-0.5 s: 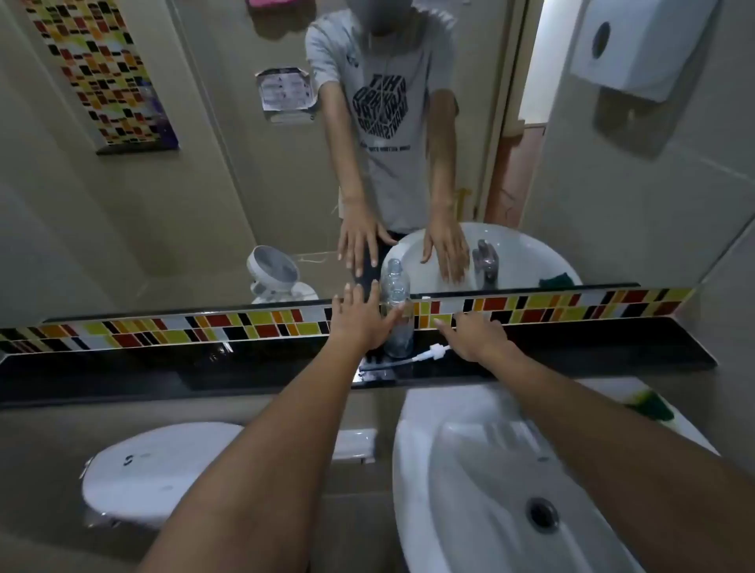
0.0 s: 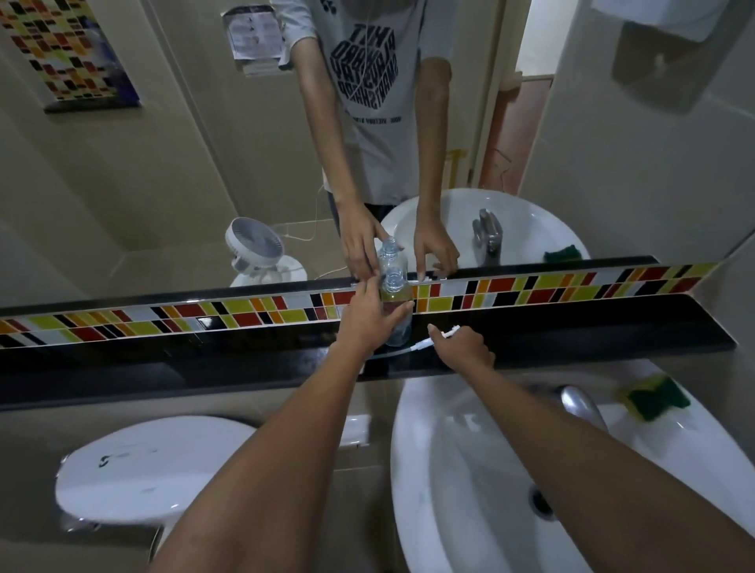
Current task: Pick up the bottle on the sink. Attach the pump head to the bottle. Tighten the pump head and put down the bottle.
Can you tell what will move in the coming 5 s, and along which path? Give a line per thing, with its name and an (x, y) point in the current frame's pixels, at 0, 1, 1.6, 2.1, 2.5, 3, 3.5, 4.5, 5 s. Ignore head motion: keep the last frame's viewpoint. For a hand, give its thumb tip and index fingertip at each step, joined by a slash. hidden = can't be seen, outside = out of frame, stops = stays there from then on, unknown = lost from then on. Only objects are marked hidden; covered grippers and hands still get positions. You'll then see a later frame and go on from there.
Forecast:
white pump head with tube: (434, 340) (473, 260) (431, 177) (402, 204) (396, 256) (396, 272) stops
left hand: (414, 303)/(383, 280) (409, 310)/(387, 284) (411, 319)/(394, 296) stops
right hand: (432, 325)/(450, 339) (466, 269)/(471, 268) (425, 188)/(436, 165) (398, 216)/(406, 195) (391, 268)/(397, 249) (392, 288)/(399, 263) (391, 285)/(404, 275) (389, 291)/(395, 266) (393, 291)/(399, 263)

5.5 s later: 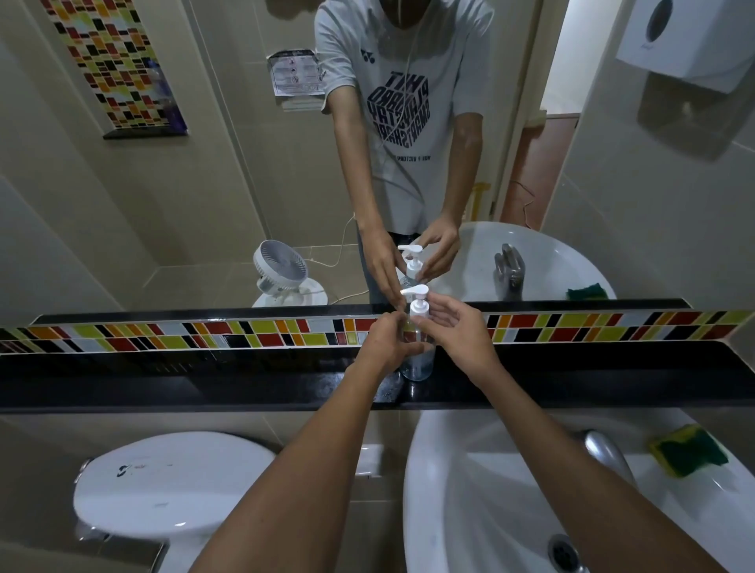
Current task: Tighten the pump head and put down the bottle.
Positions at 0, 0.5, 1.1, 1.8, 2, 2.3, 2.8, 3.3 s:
right hand: (414, 321)/(423, 294) (411, 323)/(423, 296) (418, 325)/(428, 299) (411, 319)/(421, 295) (410, 317)/(423, 293) (415, 319)/(422, 296) (435, 296)/(433, 288) (437, 293)/(437, 286)

